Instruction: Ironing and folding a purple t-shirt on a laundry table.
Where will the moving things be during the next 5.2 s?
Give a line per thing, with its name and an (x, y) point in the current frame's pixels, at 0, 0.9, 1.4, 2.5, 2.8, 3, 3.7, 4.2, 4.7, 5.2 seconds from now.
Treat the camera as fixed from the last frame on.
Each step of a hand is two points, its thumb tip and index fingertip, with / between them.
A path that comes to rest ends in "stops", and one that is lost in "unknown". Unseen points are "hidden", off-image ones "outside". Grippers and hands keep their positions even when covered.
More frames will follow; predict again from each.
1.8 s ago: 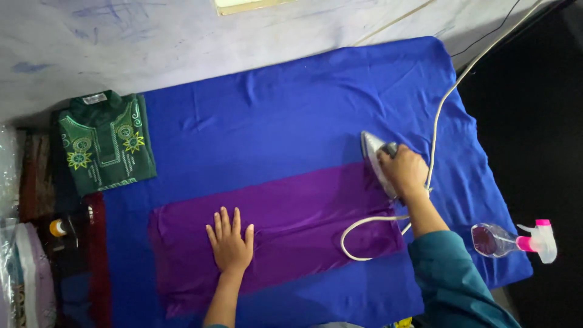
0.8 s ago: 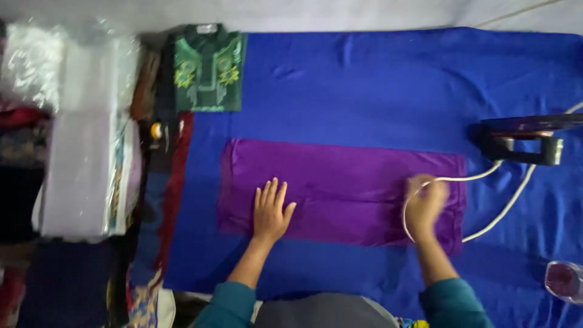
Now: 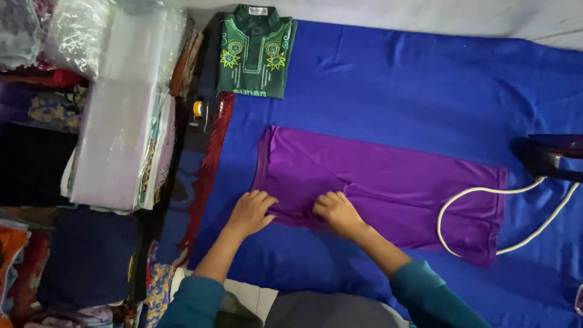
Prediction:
purple t-shirt: (375, 194) (381, 191) (376, 196) (391, 192) stops
clear spray bottle with pink and white trigger: (579, 299) (579, 299) (579, 299) (579, 299) (579, 299) (579, 299) (579, 299) outside outside (389, 230)
left hand: (273, 217)/(275, 203) (293, 147)/(285, 132) (323, 183)/(315, 162) (393, 221)/(388, 194) (454, 264)/(465, 246) (474, 275)/(485, 254) (494, 263)/(496, 256) (500, 276)/(501, 271) (485, 271)/(487, 264) (339, 218)/(338, 211)
right hand: (323, 215)/(317, 209) (337, 162)/(346, 159) (349, 189)/(354, 176) (482, 227)/(501, 229) (511, 233)/(518, 229) (477, 240)/(496, 242) (541, 267)/(549, 269) outside outside (381, 228)/(383, 220)

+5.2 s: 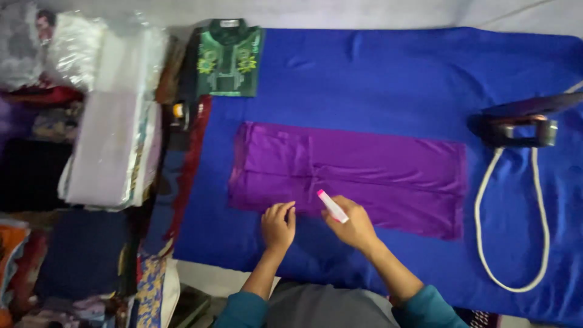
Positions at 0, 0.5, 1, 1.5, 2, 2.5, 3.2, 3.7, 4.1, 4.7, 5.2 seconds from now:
purple t-shirt: (348, 179) (348, 179) (348, 179) (348, 179) (348, 179) (348, 179) (354, 190) (336, 167) (296, 174) (282, 176) (280, 176)
clear spray bottle with pink and white trigger: (340, 217) (337, 220) (418, 254) (538, 277) (571, 277) (578, 282) stops
left hand: (294, 209)/(293, 203) (278, 205)/(278, 199) (316, 206)/(318, 200) (344, 215)/(346, 208) (407, 244)/(412, 238) (456, 263)/(464, 251) (481, 231)/(479, 215) (411, 172)/(412, 152) (252, 176)/(274, 166) (272, 194)/(260, 187) (238, 186)/(231, 183)
right hand: (325, 213)/(328, 206) (323, 217)/(326, 211) (409, 240)/(414, 241) (565, 262)/(566, 259) outside (499, 273)/(496, 272) (460, 220)/(449, 214) (404, 169)/(412, 150) (270, 173)/(275, 157) (267, 142)/(268, 136) (246, 133)/(248, 129)

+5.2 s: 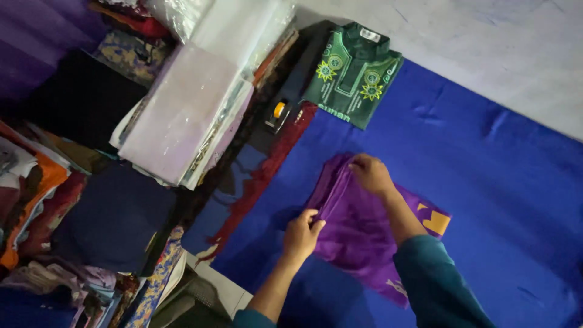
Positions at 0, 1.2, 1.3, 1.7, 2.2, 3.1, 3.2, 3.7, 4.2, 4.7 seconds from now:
left hand: (323, 218)/(314, 208) (325, 178)/(318, 172) (327, 179)/(320, 176) (330, 185)/(322, 185) (328, 184)/(322, 180) (357, 197)/(360, 177) (362, 201)/(364, 181) (377, 243)/(380, 219) (375, 249)/(373, 221) (391, 242)/(368, 210)
right hand: (351, 162)/(354, 158) (342, 160)/(345, 154) (342, 159)/(345, 154) (343, 162)/(346, 155) (344, 161)/(349, 156) (416, 207)/(426, 194) (417, 215)/(430, 203) (393, 250)/(409, 237) (420, 263)/(452, 268) (427, 254)/(435, 257)

